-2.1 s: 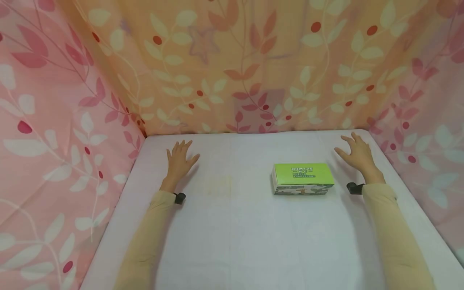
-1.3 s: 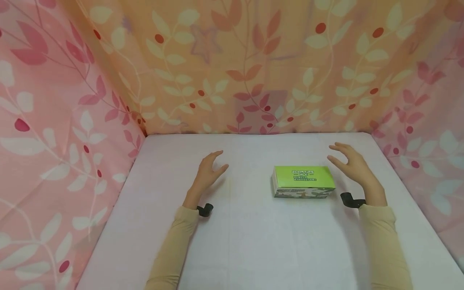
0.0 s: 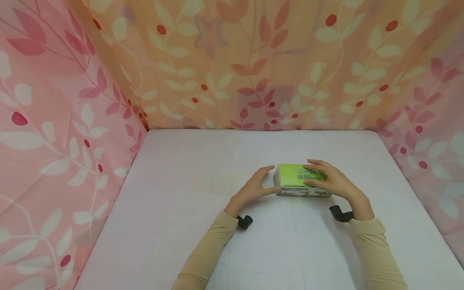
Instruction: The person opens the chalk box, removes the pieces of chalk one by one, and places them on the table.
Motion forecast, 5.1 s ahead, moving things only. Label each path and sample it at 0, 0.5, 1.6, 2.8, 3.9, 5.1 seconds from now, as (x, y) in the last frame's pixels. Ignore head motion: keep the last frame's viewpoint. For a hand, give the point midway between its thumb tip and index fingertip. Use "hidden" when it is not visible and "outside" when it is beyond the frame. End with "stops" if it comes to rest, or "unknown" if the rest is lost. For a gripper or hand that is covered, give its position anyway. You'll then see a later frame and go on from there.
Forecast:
right hand: (305, 176) (306, 178) (307, 176) (309, 178) (317, 161) (332, 158)

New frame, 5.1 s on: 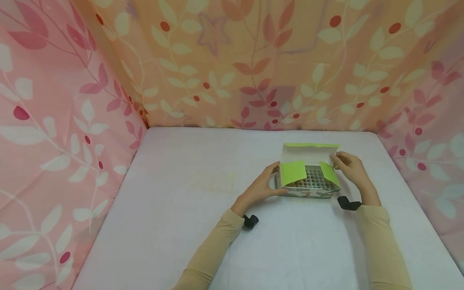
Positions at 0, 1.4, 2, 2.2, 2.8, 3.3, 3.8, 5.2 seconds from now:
right hand: (332, 158) (335, 167) (330, 173) (337, 171) (345, 177) (347, 176) (346, 178) (314, 163)

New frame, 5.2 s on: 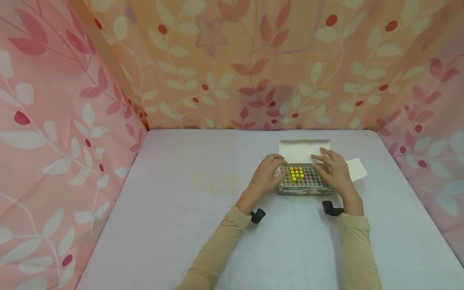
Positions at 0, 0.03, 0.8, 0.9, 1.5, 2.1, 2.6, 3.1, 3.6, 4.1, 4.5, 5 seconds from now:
yellow-green chalk stick: hidden hidden hidden hidden hidden (301, 168) (301, 166) (299, 163) (289, 162) (275, 164) (265, 168) (253, 169)
left hand: (288, 169) (288, 170) (298, 169) (299, 169) (301, 169) (302, 168) (302, 162) (298, 156) (289, 154) (277, 156) (267, 160) (253, 159)

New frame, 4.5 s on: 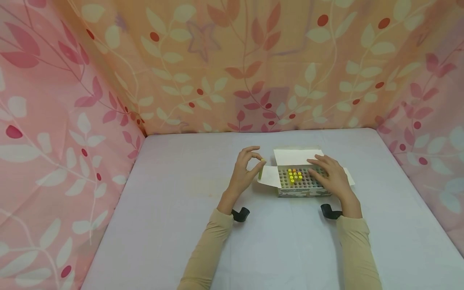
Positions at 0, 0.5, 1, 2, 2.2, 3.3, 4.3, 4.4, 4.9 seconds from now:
yellow-green chalk stick: (261, 171) (249, 173) (241, 184) stops
left hand: (263, 162) (249, 162) (241, 172) (239, 180) (239, 180) (241, 176) (268, 165) (275, 167) (294, 172)

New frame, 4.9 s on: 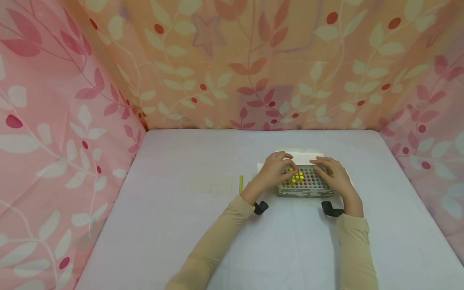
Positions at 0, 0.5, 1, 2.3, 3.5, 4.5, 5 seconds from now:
yellow chalk stick: hidden hidden hidden (302, 169) (277, 166) (258, 167) (244, 172)
left hand: (296, 172) (301, 174) (302, 174) (303, 164) (277, 158) (255, 159) (243, 162)

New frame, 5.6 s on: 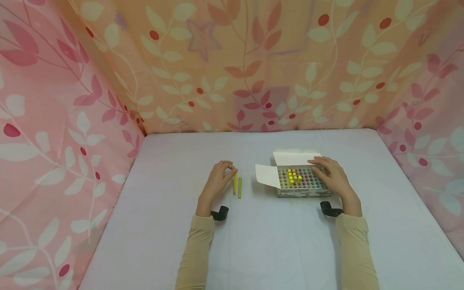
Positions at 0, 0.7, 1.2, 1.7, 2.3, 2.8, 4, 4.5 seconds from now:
left hand: (234, 172) (233, 176) (233, 177) (233, 177) (233, 177) (236, 174) (278, 172) (291, 176)

